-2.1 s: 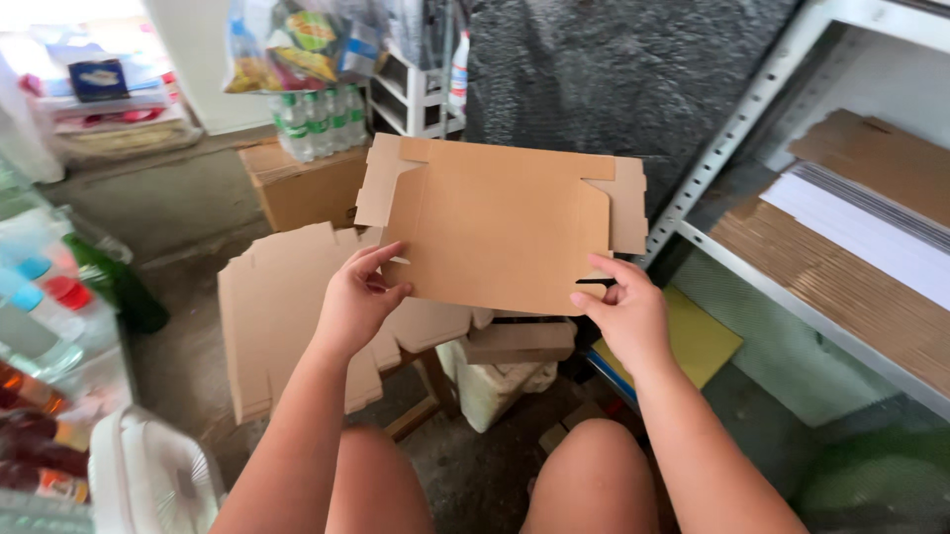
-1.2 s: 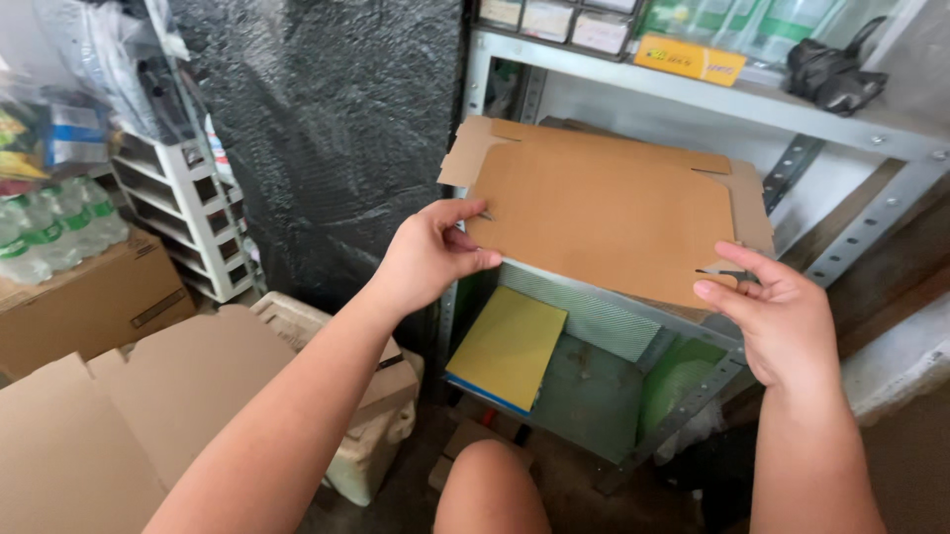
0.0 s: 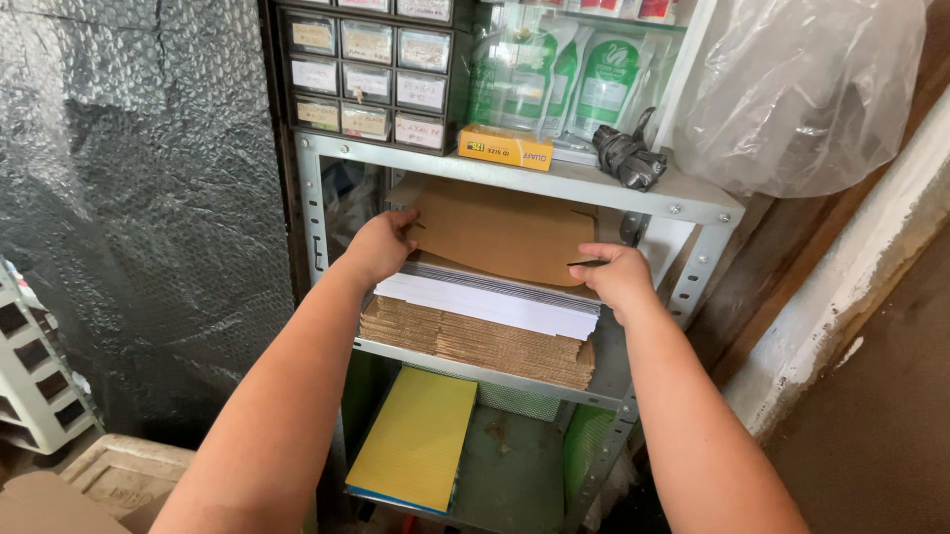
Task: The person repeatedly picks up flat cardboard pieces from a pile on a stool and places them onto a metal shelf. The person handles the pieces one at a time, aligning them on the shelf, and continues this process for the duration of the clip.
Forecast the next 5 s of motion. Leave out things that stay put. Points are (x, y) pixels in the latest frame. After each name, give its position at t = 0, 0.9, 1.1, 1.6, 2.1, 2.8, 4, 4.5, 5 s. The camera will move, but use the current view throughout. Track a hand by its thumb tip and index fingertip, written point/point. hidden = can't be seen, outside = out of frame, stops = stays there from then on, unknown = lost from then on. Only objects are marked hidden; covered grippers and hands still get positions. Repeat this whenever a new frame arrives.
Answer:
flat brown cardboard box blank: (502, 233) (499, 243) (500, 243) (500, 243) (502, 242) (495, 241) (492, 245) (503, 256) (503, 256)
left hand: (417, 244)/(415, 217) (410, 255)/(420, 254) (419, 255)/(424, 255) (420, 256)/(426, 255) (425, 259)/(426, 257) (433, 264)/(427, 263) (419, 308)/(427, 253) (326, 430)/(324, 374) outside
right hand: (570, 271)/(583, 247) (570, 281)/(583, 253) (573, 281)/(587, 249) (573, 284)/(583, 255) (576, 283)/(558, 284) (555, 286)/(555, 288) (556, 290)/(558, 289) (457, 315)/(457, 314) (258, 435)/(255, 431)

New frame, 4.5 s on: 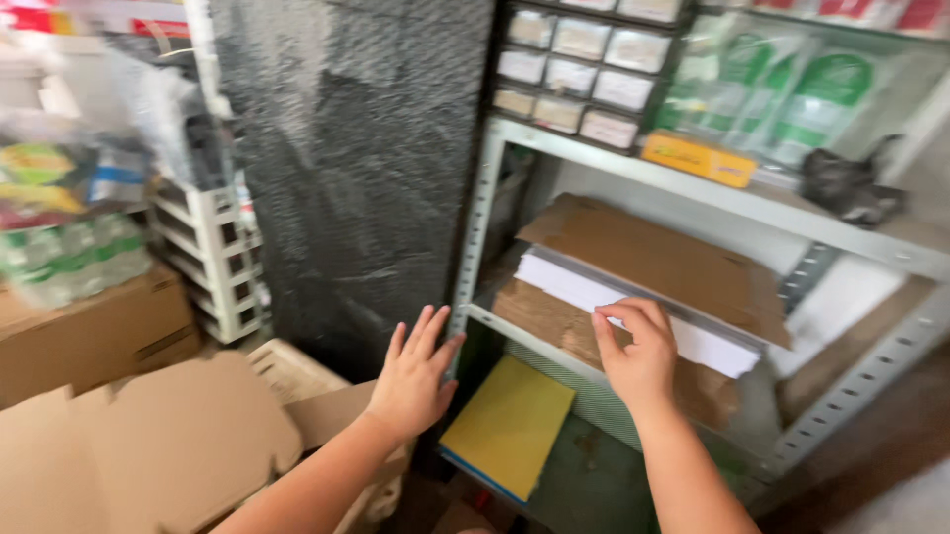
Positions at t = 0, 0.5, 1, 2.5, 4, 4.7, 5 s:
flat brown cardboard box blank: (126, 460) (126, 460) (126, 460) (126, 460) (90, 477) outside (10, 517)
left hand: (452, 387)/(460, 337) (117, 501)/(91, 472) (62, 526)/(48, 505) (62, 527)/(45, 508) (73, 527)/(57, 533) outside outside
right hand: (597, 315)/(598, 314) (395, 374)/(394, 370) (290, 429)/(304, 414) (285, 433)/(304, 411) (272, 365)/(230, 374) (93, 443)/(70, 458) (76, 519)/(120, 479)

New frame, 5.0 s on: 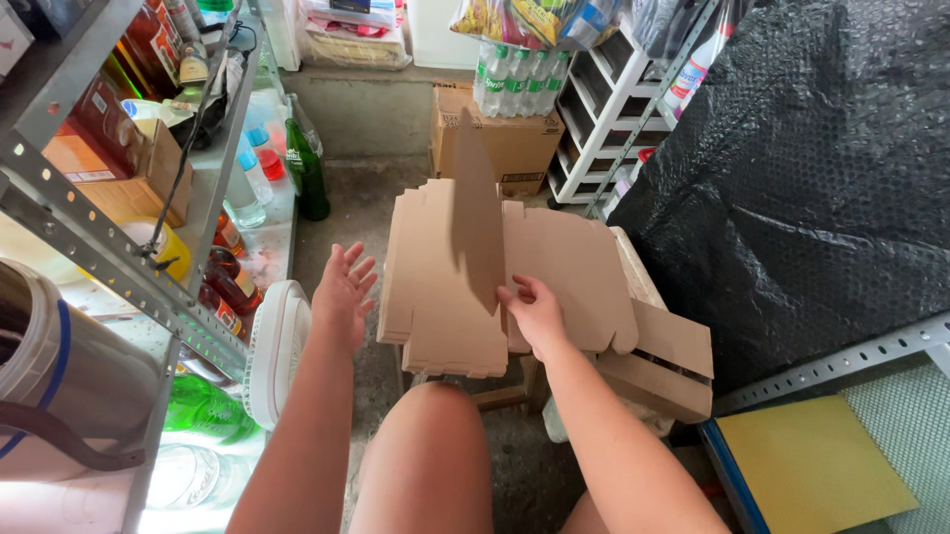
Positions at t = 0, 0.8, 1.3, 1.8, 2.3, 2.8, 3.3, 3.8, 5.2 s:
flat brown cardboard box blank: (463, 260) (440, 263) (440, 264) (452, 240) (545, 229) (545, 242) (501, 234) (505, 239) (944, 393)
left hand: (333, 246)/(358, 245) (387, 293)/(363, 266) (384, 299)/(361, 271) (374, 267)/(350, 256) (445, 259)/(426, 265) (467, 288)/(442, 274) (430, 276)/(407, 263) (423, 277)/(402, 259) (718, 339)/(722, 307)
right hand: (496, 287)/(516, 276) (505, 286)/(515, 278) (494, 284)/(501, 277) (496, 288)/(510, 269) (504, 282)/(514, 274) (499, 288)/(502, 286) (580, 281)/(588, 287) (588, 296)/(621, 288) outside

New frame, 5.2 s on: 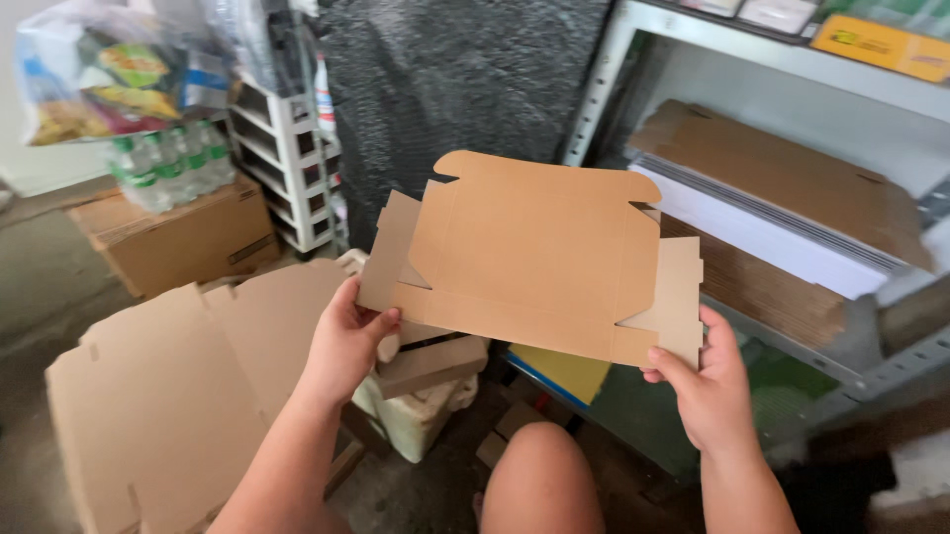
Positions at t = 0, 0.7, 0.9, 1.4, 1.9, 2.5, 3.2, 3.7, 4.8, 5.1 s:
flat brown cardboard box blank: (534, 260) (757, 208) (789, 181) (799, 142) (786, 159) (781, 165) (780, 167) (775, 168) (780, 183) (780, 183)
left hand: (396, 311)/(389, 284) (597, 223)/(586, 194) (639, 185)/(619, 150) (661, 126)/(663, 113) (666, 145)/(658, 125) (661, 156)/(654, 137) (655, 159)/(647, 139) (650, 161)/(642, 149) (373, 295)/(369, 288) (234, 363)/(233, 353)
right hand: (657, 350)/(684, 307) (913, 325)/(948, 285) (933, 285)/outside (938, 224)/outside (906, 227)/(902, 209) (900, 235)/(901, 224) (898, 234)/(915, 227) (890, 240)/(912, 221) (626, 273)/(621, 262) (521, 297)/(515, 291)

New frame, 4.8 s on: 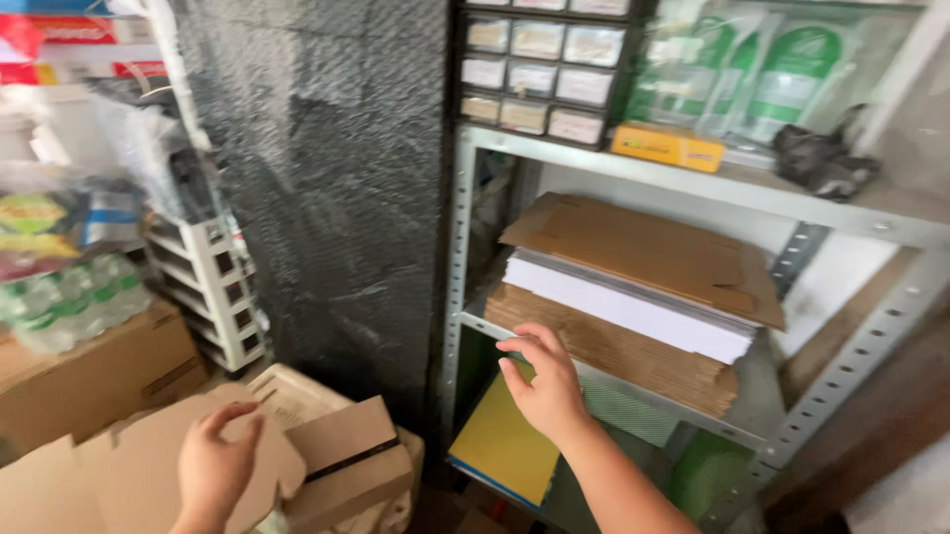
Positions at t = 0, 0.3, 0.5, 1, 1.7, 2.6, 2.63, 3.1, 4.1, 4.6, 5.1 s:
flat brown cardboard box blank: (126, 478) (126, 478) (126, 478) (126, 478) (126, 478) (126, 478) (126, 478) (126, 478) (104, 518) outside outside
left hand: (259, 418)/(257, 409) (86, 524)/(90, 511) outside outside outside outside outside outside outside outside outside
right hand: (506, 361)/(500, 351) (413, 399)/(405, 393) (361, 428)/(354, 423) (270, 466)/(295, 432) (245, 483)/(298, 445) (260, 478)/(301, 449) (260, 477)/(301, 448) (255, 480)/(296, 448) (179, 513)/(219, 474) outside/(140, 529) outside

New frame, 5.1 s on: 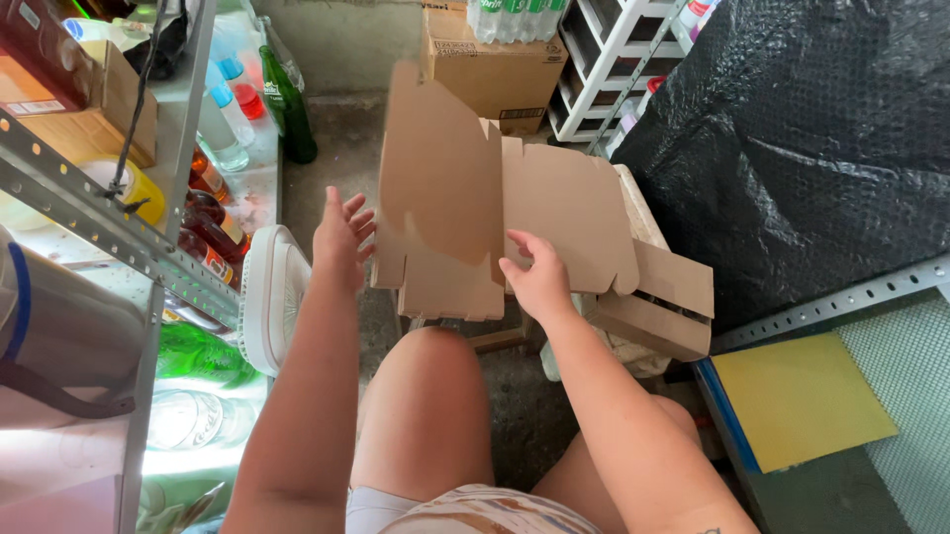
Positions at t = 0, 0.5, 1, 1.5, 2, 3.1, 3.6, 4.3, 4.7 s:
flat brown cardboard box blank: (442, 200) (430, 206) (437, 205) (449, 189) (451, 175) (484, 197) (487, 204) (514, 208) (636, 232)
left hand: (327, 187)/(361, 198) (372, 224)/(362, 207) (375, 225)/(359, 210) (390, 211)/(390, 206) (402, 193)/(389, 180) (408, 229)/(362, 190) (417, 245)/(410, 211) (430, 246)/(425, 207) (515, 260)/(520, 214)
right hand: (503, 261)/(512, 234) (493, 241)/(507, 239) (495, 238)/(510, 223) (534, 233)/(536, 210) (596, 223)/(562, 217) (543, 252)/(569, 220) (556, 261)/(571, 231) (582, 269)/(595, 237) (703, 330)/(732, 294)

